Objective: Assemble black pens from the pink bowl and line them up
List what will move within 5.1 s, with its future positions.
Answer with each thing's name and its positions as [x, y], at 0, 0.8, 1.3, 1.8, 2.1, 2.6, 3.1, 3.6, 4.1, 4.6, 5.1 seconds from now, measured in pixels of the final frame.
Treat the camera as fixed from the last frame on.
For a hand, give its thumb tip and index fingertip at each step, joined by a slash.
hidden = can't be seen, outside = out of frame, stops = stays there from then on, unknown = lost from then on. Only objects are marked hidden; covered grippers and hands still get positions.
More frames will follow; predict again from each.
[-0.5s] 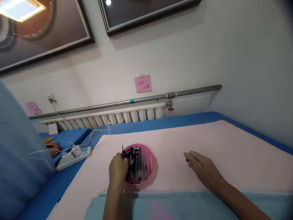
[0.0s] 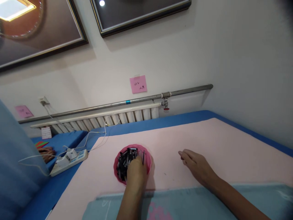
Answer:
black ink refill: [143, 163] [145, 157] [147, 150] [147, 151] [148, 151] [148, 151] [149, 152] [160, 156] [173, 162] [136, 147] [124, 147]
clear pen barrel: hidden hidden [177, 178] [169, 174] [170, 174] [170, 175] [170, 175] [175, 184] [175, 166] [138, 149] [126, 149]
small black pen end plug: hidden hidden hidden hidden hidden hidden hidden [143, 170] [143, 170] [146, 166] [150, 161]
left hand: [143, 161]/[143, 162] [145, 163]/[146, 166] [153, 154]/[152, 155] [153, 153]/[151, 153] [153, 153]/[151, 154] [154, 153]/[152, 154] [154, 153]/[153, 157] [165, 159]/[166, 162] [183, 171]/[179, 168] [143, 150]/[142, 149] [130, 147]/[129, 148]
right hand: [179, 152]/[186, 162] [175, 154]/[177, 164] [168, 165]/[169, 172] [164, 175]/[168, 183] [164, 176]/[167, 183] [165, 176]/[166, 184] [165, 178]/[167, 186] [166, 172]/[168, 176] [169, 164]/[170, 164] [155, 164]/[153, 165] [144, 169]/[138, 167]

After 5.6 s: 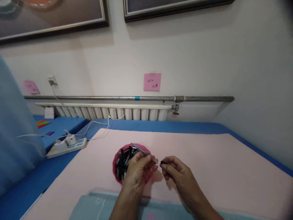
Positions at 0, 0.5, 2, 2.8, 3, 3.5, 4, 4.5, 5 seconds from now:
black ink refill: [142, 152] [149, 155] [151, 156] [161, 161] [163, 163] [171, 165] [171, 167] [171, 167] [161, 175]
clear pen barrel: [146, 154] [152, 157] [154, 159] [164, 166] [166, 168] [172, 169] [173, 171] [173, 171] [164, 178]
small black pen end plug: [163, 163] [168, 168] [164, 172] [175, 178] [178, 180] hidden hidden hidden hidden
left hand: [152, 154]/[148, 154] [159, 158]/[155, 158] [162, 161]/[159, 162] [166, 169]/[165, 169] [167, 170]/[168, 170] [132, 156]/[132, 155] [135, 156]/[131, 155] [134, 153]/[135, 155] [137, 149]/[135, 151]
right hand: [164, 163]/[162, 165] [166, 168]/[166, 168] [164, 173]/[166, 181] [165, 172]/[166, 180] [167, 172]/[167, 179] [172, 176]/[174, 180] [173, 178]/[173, 180] [174, 177]/[173, 181] [168, 185]/[166, 189]

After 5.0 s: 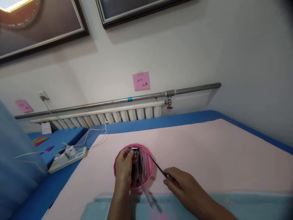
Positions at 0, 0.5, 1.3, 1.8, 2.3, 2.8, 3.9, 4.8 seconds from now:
black ink refill: [160, 169] [162, 168] [162, 168] [156, 172] [158, 169] [158, 171] [162, 162] [167, 161]
clear pen barrel: [163, 172] [165, 171] [165, 171] [159, 174] [160, 172] [161, 174] [164, 166] [169, 164]
black rubber pen grip: hidden hidden hidden [139, 152] [146, 156] [151, 160] [158, 153] [161, 150]
clear empty pen barrel: [149, 197] [146, 206] stops
left hand: [133, 149]/[133, 151] [128, 155]/[130, 154] [134, 153]/[135, 155] [141, 152]/[138, 150] [149, 156]/[146, 154] [151, 153]/[151, 156] [148, 156]/[151, 156] [120, 156]/[123, 156]
right hand: [167, 178]/[166, 182] [168, 177]/[166, 179] [168, 177]/[166, 179] [166, 181]/[164, 185] [166, 180]/[165, 185] [164, 180]/[163, 184] [165, 173]/[165, 177] [169, 170]/[170, 174]

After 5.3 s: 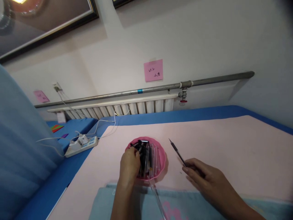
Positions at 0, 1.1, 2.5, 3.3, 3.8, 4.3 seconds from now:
black ink refill: [180, 157] [180, 157] [178, 159] [172, 167] stops
clear pen barrel: [183, 161] [183, 161] [181, 163] [176, 169] stops
black rubber pen grip: [174, 147] [175, 147] [172, 150] [163, 160] [162, 162] [163, 160]
silver pen tip cone: hidden hidden [129, 145] [154, 154] [155, 157] [157, 155]
left hand: [136, 151]/[139, 153] [125, 149]/[128, 147] [130, 144]/[130, 144] [155, 153]/[154, 152] [155, 156]/[156, 155] [158, 153]/[156, 150]
right hand: [184, 167]/[185, 172] [184, 167]/[185, 171] [184, 170]/[184, 174] [183, 174]/[178, 176] stops

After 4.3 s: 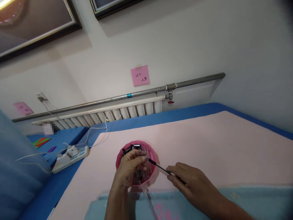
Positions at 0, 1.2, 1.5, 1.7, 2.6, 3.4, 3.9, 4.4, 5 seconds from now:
black ink refill: [162, 168] [162, 164] [163, 163] [163, 164] [162, 167] [167, 168] [171, 169] [186, 165] [200, 170]
clear pen barrel: [165, 170] [166, 167] [167, 166] [167, 167] [166, 170] [171, 170] [174, 170] [190, 164] [203, 169]
small black pen end plug: [183, 182] [186, 178] [188, 177] [188, 180] hidden hidden hidden [210, 159] [225, 163]
black rubber pen grip: [152, 162] [154, 156] [155, 155] [155, 157] [154, 161] [159, 164] [162, 167] [174, 168] [185, 173]
silver pen tip cone: [146, 158] [148, 152] [144, 150] [149, 152] [148, 157] [150, 158] [154, 166] [166, 169] [178, 174]
left hand: [147, 156]/[145, 154] [147, 148]/[145, 148] [144, 149]/[142, 148] [151, 152]/[149, 153] [149, 155]/[147, 159] [152, 159]/[148, 159] [155, 168]/[154, 167] [169, 172]/[169, 172] [180, 178]/[177, 177]

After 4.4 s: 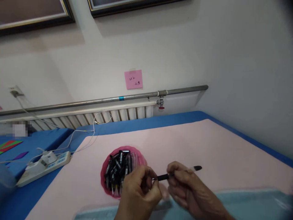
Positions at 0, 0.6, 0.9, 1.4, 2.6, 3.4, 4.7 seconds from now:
black ink refill: [175, 174] [188, 179] [188, 180] [181, 176] [150, 180] [152, 179] [148, 179]
clear pen barrel: [179, 173] [191, 178] [192, 179] [185, 176] [154, 182] [156, 181] [152, 182]
small black pen end plug: [198, 168] [211, 172] [212, 174] [206, 172] hidden [177, 193] hidden
black rubber pen grip: [163, 177] [174, 183] [174, 184] [167, 179] [143, 175] [144, 175] [141, 174]
silver pen tip cone: [155, 179] [166, 184] [165, 185] [158, 180] [131, 169] [135, 171] [133, 169]
left hand: [157, 182]/[157, 182] [169, 188]/[166, 187] [171, 190]/[167, 186] [162, 182]/[159, 183] [127, 158]/[127, 153] [125, 151]/[137, 156] [120, 150]/[131, 151]
right hand: [176, 169]/[172, 171] [174, 181]/[173, 180] [174, 186]/[173, 181] [178, 174]/[172, 169] [159, 186]/[153, 189] [160, 185]/[152, 181] [154, 182]/[151, 187]

